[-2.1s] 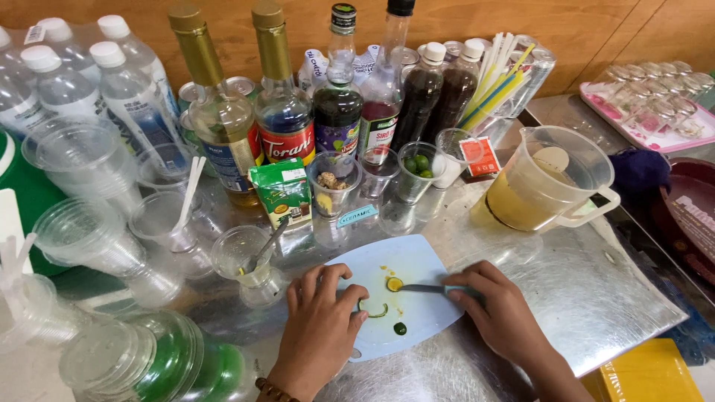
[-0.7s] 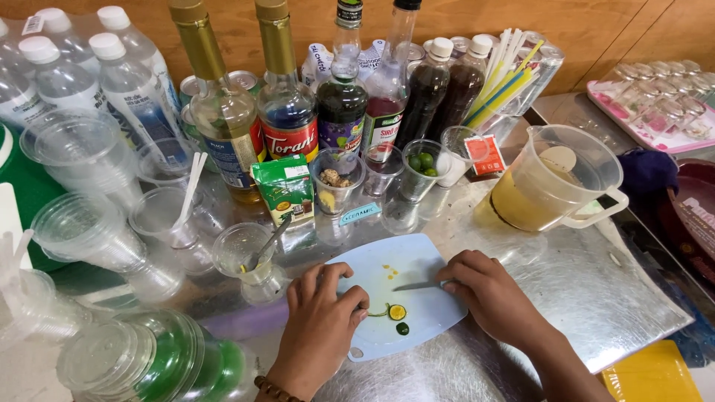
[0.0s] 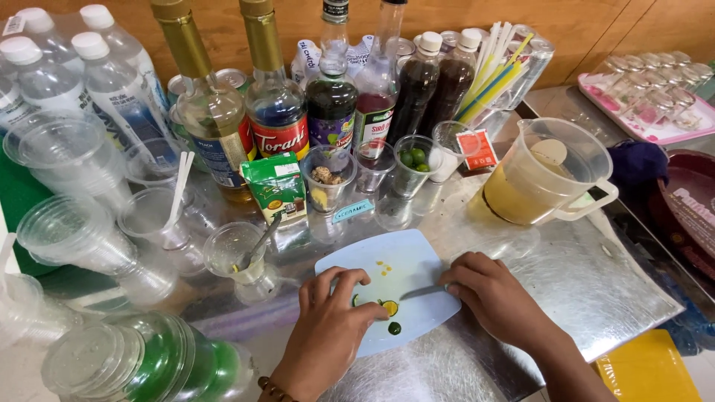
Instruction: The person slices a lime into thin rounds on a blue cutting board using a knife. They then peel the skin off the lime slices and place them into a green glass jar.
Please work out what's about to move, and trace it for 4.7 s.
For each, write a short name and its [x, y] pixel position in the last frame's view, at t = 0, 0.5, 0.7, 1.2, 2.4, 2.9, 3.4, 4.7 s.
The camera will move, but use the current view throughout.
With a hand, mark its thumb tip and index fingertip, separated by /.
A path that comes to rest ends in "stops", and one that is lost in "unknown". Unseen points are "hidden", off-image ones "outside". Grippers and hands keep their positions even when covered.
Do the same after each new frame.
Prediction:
knife with light blue handle: [442, 288] [438, 293] [429, 283] [417, 273] [410, 296] [422, 279] [422, 286] [415, 303]
left hand: [367, 320]/[385, 319] [366, 322]/[379, 315] [366, 321]/[381, 309] [368, 322]/[373, 317] [387, 306]/[380, 271] [384, 307]/[379, 279] [384, 309]/[381, 281] [397, 335]/[404, 305]
right hand: [451, 288]/[439, 284] [446, 288]/[437, 291] [438, 282]/[425, 281] [426, 271]/[416, 271] [421, 304]/[410, 286] [435, 283]/[420, 268] [431, 283]/[412, 276] [425, 302]/[409, 292]

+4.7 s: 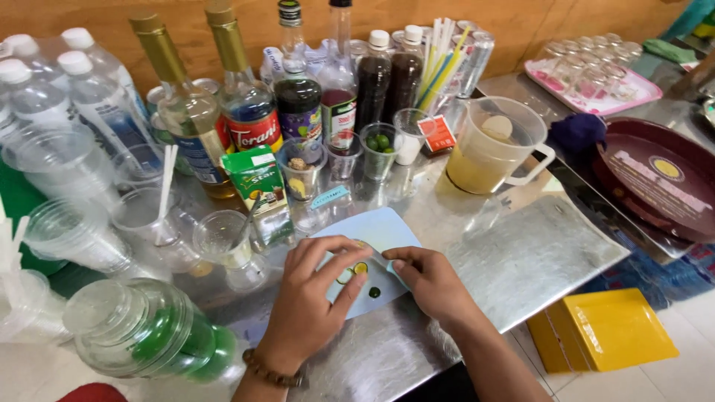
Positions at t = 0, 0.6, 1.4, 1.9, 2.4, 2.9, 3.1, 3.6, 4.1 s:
knife with light blue handle: [389, 265] [389, 253] [391, 250] [394, 255] [397, 260] stops
clear shaker jar of green drink: [173, 337] [173, 337] [229, 332] [272, 338] [279, 329] [268, 326] [278, 327] [278, 338] [280, 371]
clear domed shaker strainer lid: [125, 320] [125, 320] [212, 321] [257, 328] [267, 319] [254, 313] [268, 313] [265, 322] [278, 360]
small clear shaker cap: [98, 309] [98, 309] [206, 310] [237, 321] [274, 268] [249, 255] [294, 264] [275, 259] [306, 306]
left hand: [366, 274]/[371, 252] [150, 350]/[15, 303] [271, 357]/[163, 283] [307, 359]/[208, 279] [254, 331]/[222, 302] [301, 349]/[237, 281] [297, 322]/[260, 296] [294, 360]/[269, 283] [301, 350]/[311, 311]
right hand: [398, 262]/[384, 257] [396, 251]/[381, 245] [390, 248]/[394, 235] [218, 356]/[220, 333] [219, 392]/[229, 298] [232, 365]/[209, 296] [221, 380]/[245, 273] [239, 375]/[237, 280] [235, 393]/[254, 316]

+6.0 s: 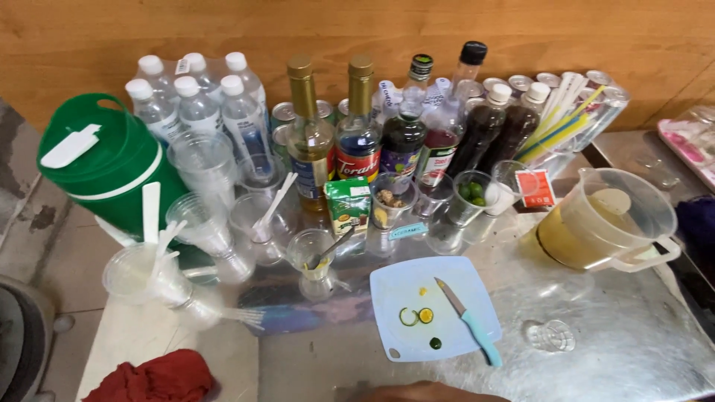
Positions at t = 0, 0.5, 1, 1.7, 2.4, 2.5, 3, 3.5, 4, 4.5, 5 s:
knife with light blue handle: [467, 319] [467, 319] [467, 319] [467, 319] [457, 325] [452, 327] [457, 330] outside [527, 363] [527, 329] [497, 311]
clear shaker jar of green drink: hidden hidden outside outside outside outside outside outside outside outside [366, 387]
clear domed shaker strainer lid: hidden [412, 401] [523, 314] [563, 296] stops
small yellow lime pulp bits: [422, 291] [422, 291] [422, 291] [422, 291] [434, 287] [433, 289] [438, 291] [477, 380] hidden hidden hidden
right hand: [346, 336]/[339, 351] [407, 391]/[383, 379] [510, 352]/[531, 259] [480, 335]/[489, 303] [469, 355]/[460, 319] [467, 356]/[456, 323] [470, 348]/[457, 324] outside/[517, 393] outside [553, 359]/[567, 356] [473, 344]/[474, 324]

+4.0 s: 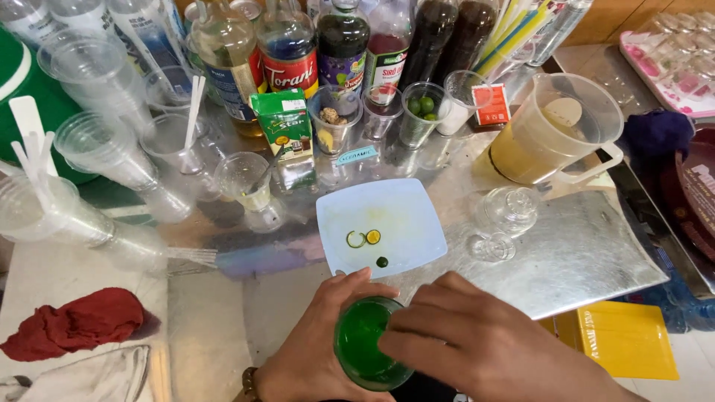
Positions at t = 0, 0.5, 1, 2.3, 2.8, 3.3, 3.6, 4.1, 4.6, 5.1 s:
knife with light blue handle: [463, 271] [468, 242] [441, 230] stops
clear shaker jar of green drink: [374, 343] [317, 331] [295, 304] stops
thin curled lime peel strip: [355, 239] [355, 239] [355, 239] [359, 248] [347, 230] [319, 254] [317, 256] [306, 272] [298, 277] hidden
left hand: [393, 401]/[369, 271] [350, 387]/[291, 268] [282, 244]/[290, 215] [350, 252]/[344, 251] [343, 226]/[339, 228] [296, 232]/[298, 238] [293, 243]/[293, 245] [276, 270]/[270, 276] [264, 280]/[261, 287] [264, 293]/[261, 288]
right hand: [406, 398]/[383, 347] [489, 267]/[502, 263] [416, 262]/[418, 243] [376, 251]/[371, 233] [350, 241]/[352, 238] [331, 264]/[326, 253] [330, 257]/[329, 260] [326, 263]/[330, 269] [325, 267]/[328, 274] [326, 281]/[322, 279]

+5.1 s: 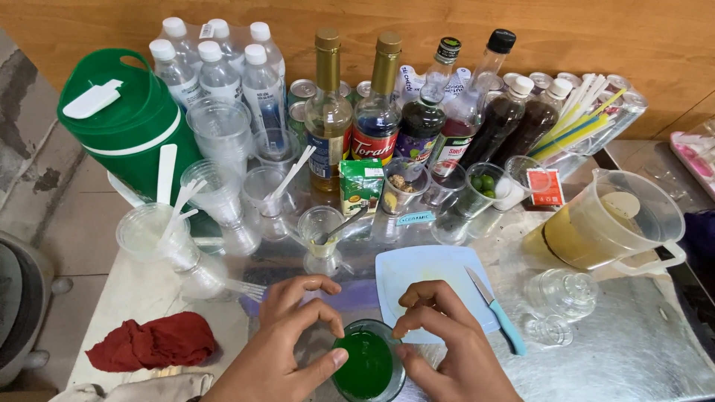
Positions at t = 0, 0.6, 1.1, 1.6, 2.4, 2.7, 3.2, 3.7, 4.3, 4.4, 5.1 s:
dark green lime end piece: [437, 328] [437, 328] [436, 326] hidden hidden hidden [452, 319] hidden hidden hidden [357, 354]
left hand: [344, 344]/[337, 338] [322, 309]/[326, 302] [369, 297]/[370, 291] [371, 298]/[371, 286] [366, 306]/[372, 282] stops
right hand: [400, 341]/[396, 339] [450, 332]/[449, 311] [442, 331]/[446, 326] [449, 330]/[449, 331] [429, 350]/[425, 337] [421, 346]/[421, 331] [455, 320]/[458, 320] [425, 349]/[415, 353] [371, 351]/[396, 371] [367, 352]/[398, 370] [391, 364]/[377, 330]

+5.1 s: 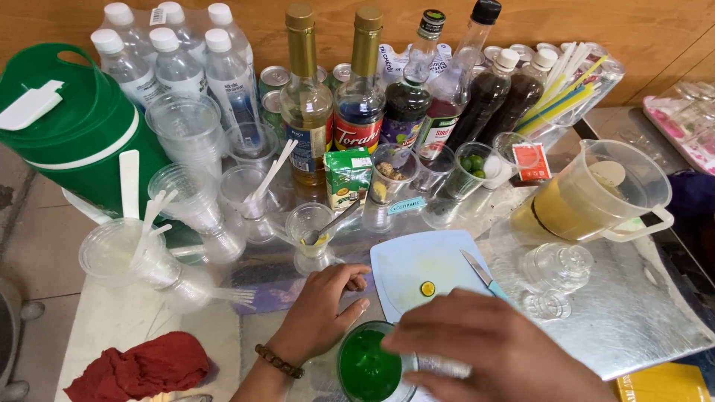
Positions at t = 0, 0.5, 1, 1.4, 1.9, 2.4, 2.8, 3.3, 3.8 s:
round lime slice with yellow flesh: [427, 288] [427, 288] [429, 295] [420, 295] hidden hidden hidden hidden [394, 382]
right hand: [407, 374]/[387, 337] [433, 303]/[422, 280] [431, 318]/[431, 297] [434, 300]/[431, 296] [433, 306]/[431, 301] outside/[402, 373] outside/[403, 378] outside/[398, 380] [386, 381]/[393, 372]

